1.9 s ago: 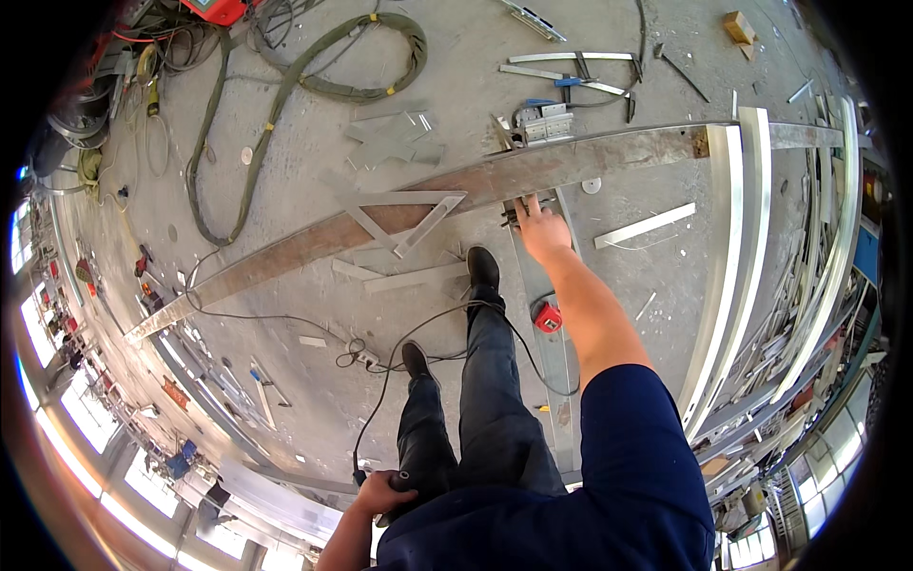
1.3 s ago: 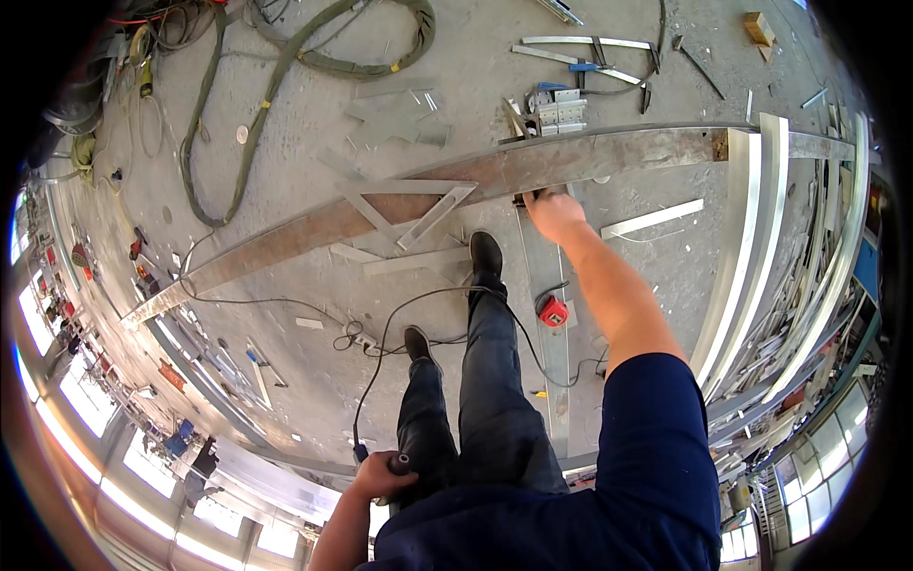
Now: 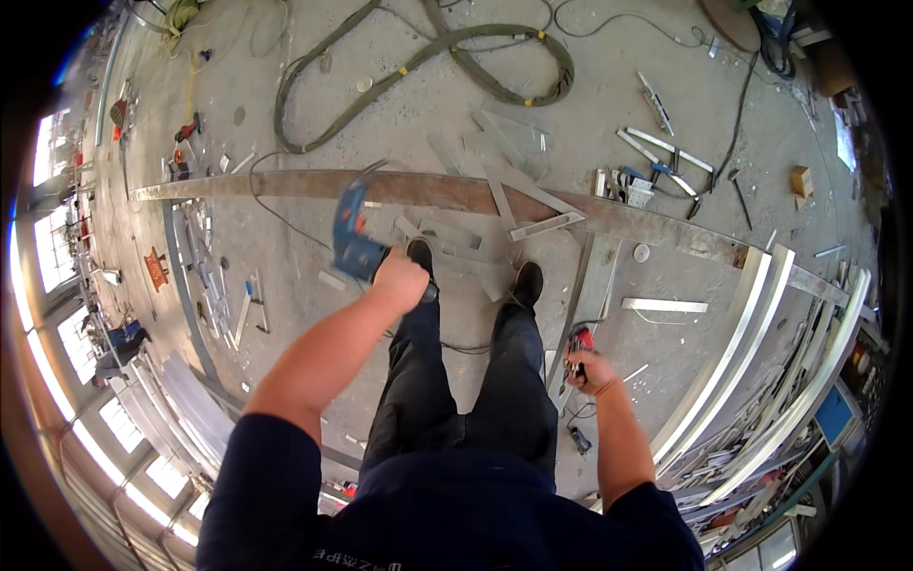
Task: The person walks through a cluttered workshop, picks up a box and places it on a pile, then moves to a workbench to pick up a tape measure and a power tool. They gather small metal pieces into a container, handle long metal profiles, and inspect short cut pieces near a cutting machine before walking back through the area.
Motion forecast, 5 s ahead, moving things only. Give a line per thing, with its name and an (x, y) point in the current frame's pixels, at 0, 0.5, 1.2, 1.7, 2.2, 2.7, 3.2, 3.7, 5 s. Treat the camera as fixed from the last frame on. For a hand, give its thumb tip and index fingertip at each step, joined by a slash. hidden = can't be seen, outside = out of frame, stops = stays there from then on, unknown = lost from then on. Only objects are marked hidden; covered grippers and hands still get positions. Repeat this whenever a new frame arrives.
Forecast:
blue corded electric drill: (357, 246) (425, 177) (407, 186) stops
bunch of dark metal drill bits: (576, 365) (493, 445) (461, 428) (348, 356) (179, 241) (123, 150) outside outside outside
left hand: (410, 295)/(407, 292) (410, 235)/(413, 232) (347, 279)/(348, 242) (284, 350)/(284, 350) (247, 314)/(253, 314) (226, 293)/(232, 295) (192, 214)/(200, 216) (167, 175)/(172, 180) outside
right hand: (573, 355)/(570, 355) (505, 434)/(501, 433) (478, 414)/(469, 411) (369, 333)/(359, 335) (198, 213)/(192, 221) (151, 113)/(137, 135) outside outside outside

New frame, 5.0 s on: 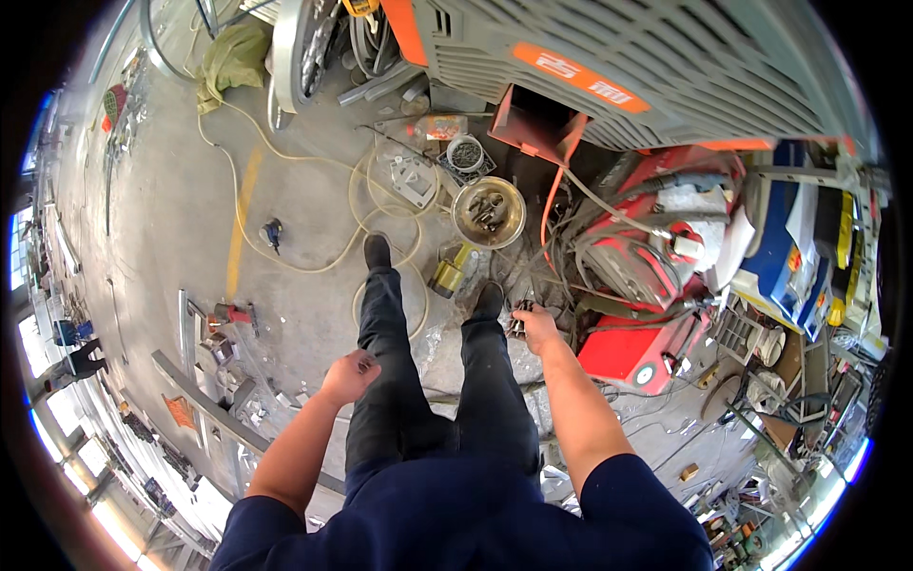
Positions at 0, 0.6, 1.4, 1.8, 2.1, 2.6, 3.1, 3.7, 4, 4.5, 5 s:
bunch of dark metal drill bits: (521, 320) (482, 209) (466, 197) (466, 197) (466, 197) (466, 197) hidden hidden hidden hidden hidden
white and blue tub of small screws: (465, 153) (465, 153) (504, 206) (491, 214) (491, 214) (491, 214) (491, 214) hidden hidden hidden hidden
open square box of bolts: (469, 171) (469, 171) (469, 171) (469, 171) (474, 165) (495, 150) (505, 262) (476, 260) (413, 300) (281, 412) (275, 457)
left hand: (377, 367)/(371, 360) (369, 309)/(367, 299) (367, 303)/(366, 292) (369, 303)/(368, 291) (356, 292)/(356, 282) (365, 290)/(363, 281) (379, 293)/(376, 288) (441, 502)/(450, 504) (513, 485)/(520, 484) (419, 526)/(425, 520) (488, 505)/(495, 500)
right hand: (515, 311)/(515, 303) (495, 220)/(507, 220) (517, 227)/(519, 228) (505, 175)/(518, 174) (498, 161)/(502, 160) (522, 166)/(527, 170) (526, 294)/(529, 288) (523, 252)/(520, 242) (457, 285)/(457, 271) (304, 394)/(305, 388) (269, 436)/(269, 432)

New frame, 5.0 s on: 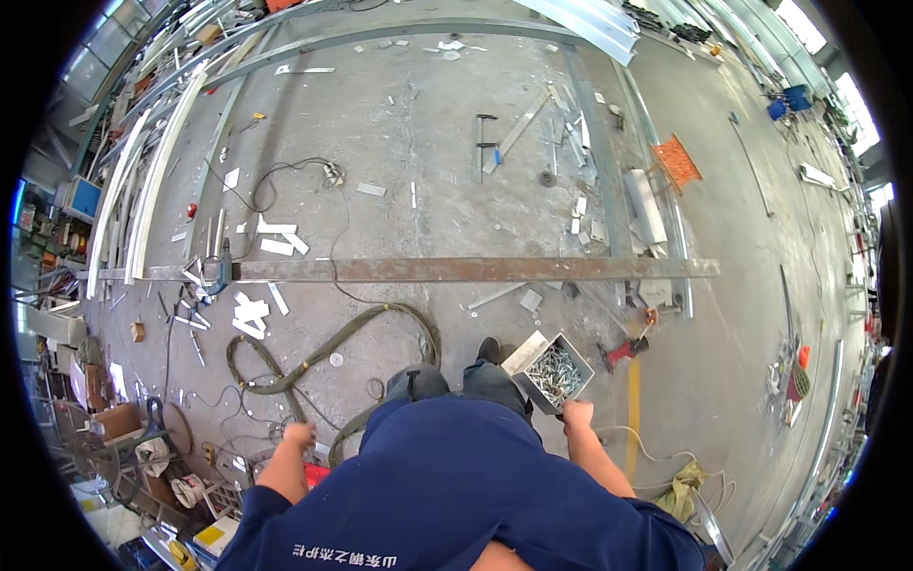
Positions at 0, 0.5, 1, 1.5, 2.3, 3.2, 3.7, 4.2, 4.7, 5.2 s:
open square box of bolts: (553, 373) (534, 266) (490, 212) (467, 232) (326, 235) stops
left hand: (315, 433)/(312, 431) (379, 390)/(372, 393) (411, 259)/(400, 256) (335, 261)/(324, 260) (330, 254)/(323, 257) (360, 243)/(353, 256) (339, 147)/(335, 157) (356, 38)/(353, 42) outside outside
right hand: (563, 402)/(563, 402) (549, 302)/(548, 304) (505, 238)/(506, 241) (492, 245)/(495, 248) (354, 236)/(365, 237) (477, 155)/(482, 167) (522, 86)/(527, 95) (513, 75)/(515, 85) (535, 65)/(534, 71) (479, 58)/(475, 66)

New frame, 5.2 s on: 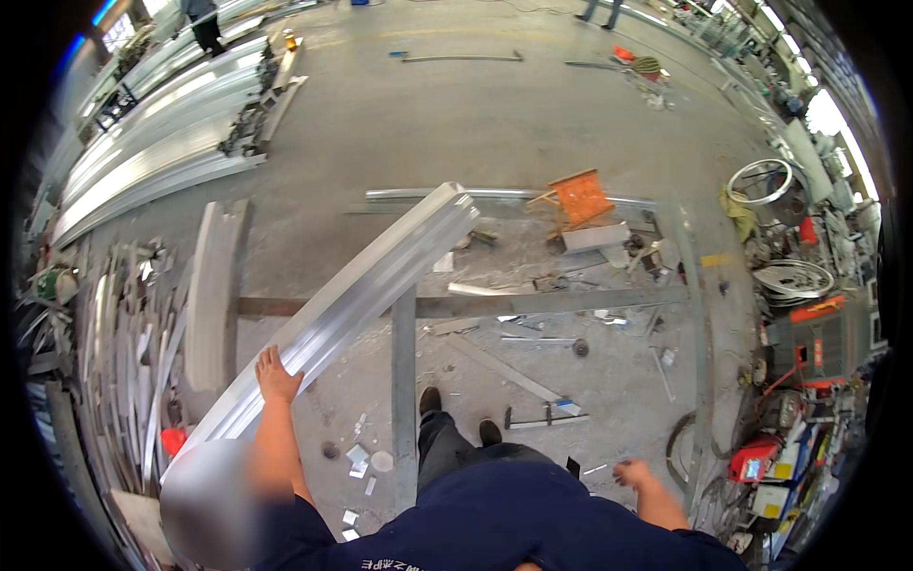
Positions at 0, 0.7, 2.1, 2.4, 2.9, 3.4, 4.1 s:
stepped aluminium profile: (340, 320) (344, 310) (455, 365) (606, 442) (670, 490) (651, 488) (644, 450)
left hand: (300, 376)/(273, 348) (298, 351)/(284, 351) (363, 440)/(363, 396) (503, 495)/(501, 444) (585, 521)/(591, 480) (573, 512)/(570, 483) (596, 473)/(584, 455)
right hand: (614, 468)/(614, 468) (569, 472)/(575, 469) (544, 478)/(551, 469) (598, 447)/(588, 439) (687, 482)/(674, 470) (692, 477)/(674, 470) (648, 453)/(630, 458)

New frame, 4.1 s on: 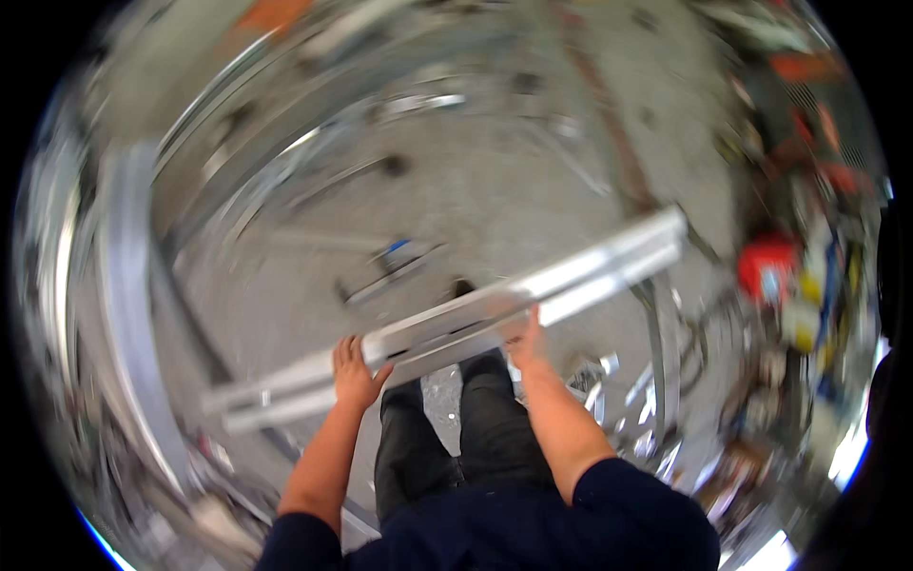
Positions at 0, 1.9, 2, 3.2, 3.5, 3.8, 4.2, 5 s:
stepped aluminium profile: (449, 331) (328, 373) stops
ribbed rectangular aluminium tube: (138, 321) (138, 321) (138, 321) (259, 364) (332, 337) (357, 329) (313, 346) (251, 366)
ribbed rectangular aluminium tube: (117, 325) (117, 325) (117, 325) (117, 325) (117, 325) (117, 325) (117, 325) (149, 346)
left hand: (391, 364)/(359, 337) (329, 457)/(343, 462) (324, 460)/(339, 465) (192, 423)/(205, 409) (204, 375)/(220, 374) (231, 365)/(251, 361) (244, 408)/(249, 402) (338, 491)/(351, 496)
right hand: (537, 308)/(515, 313) (182, 336)/(157, 314) (171, 335)/(147, 317) (264, 376)/(230, 335) (377, 354)/(341, 299) (376, 336)/(379, 283) (373, 334)/(399, 294) (155, 307)/(132, 300)

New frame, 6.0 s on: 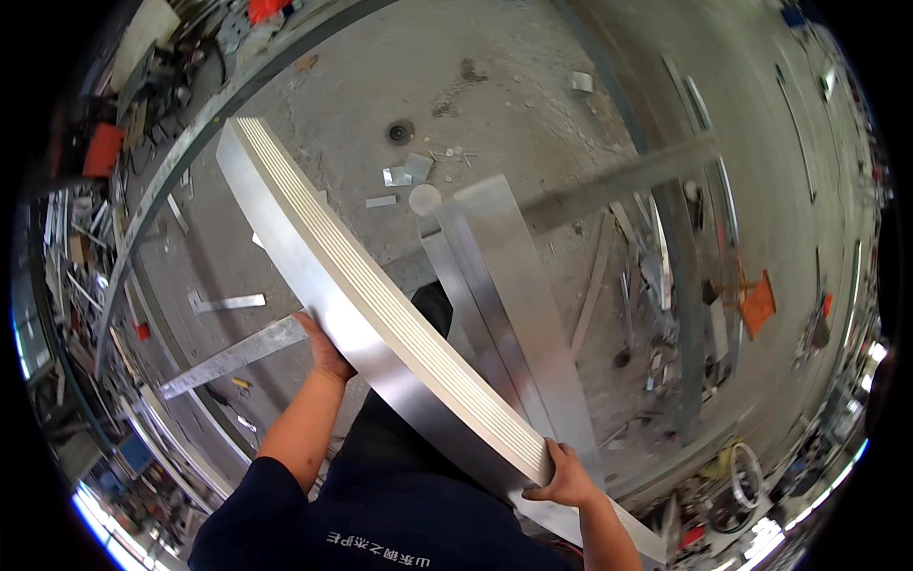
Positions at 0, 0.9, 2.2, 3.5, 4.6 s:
ribbed rectangular aluminium tube: (395, 350) (449, 427) (494, 441) (461, 439) (461, 439)
left hand: (303, 307)/(347, 290) (410, 379)/(421, 364) (422, 448)/(411, 431) (395, 423)/(384, 408) (366, 490)/(364, 492)
right hand: (528, 495)/(552, 438) (493, 484)/(502, 458) (498, 491)/(498, 487) (507, 513)/(511, 504) (566, 507)/(569, 498)

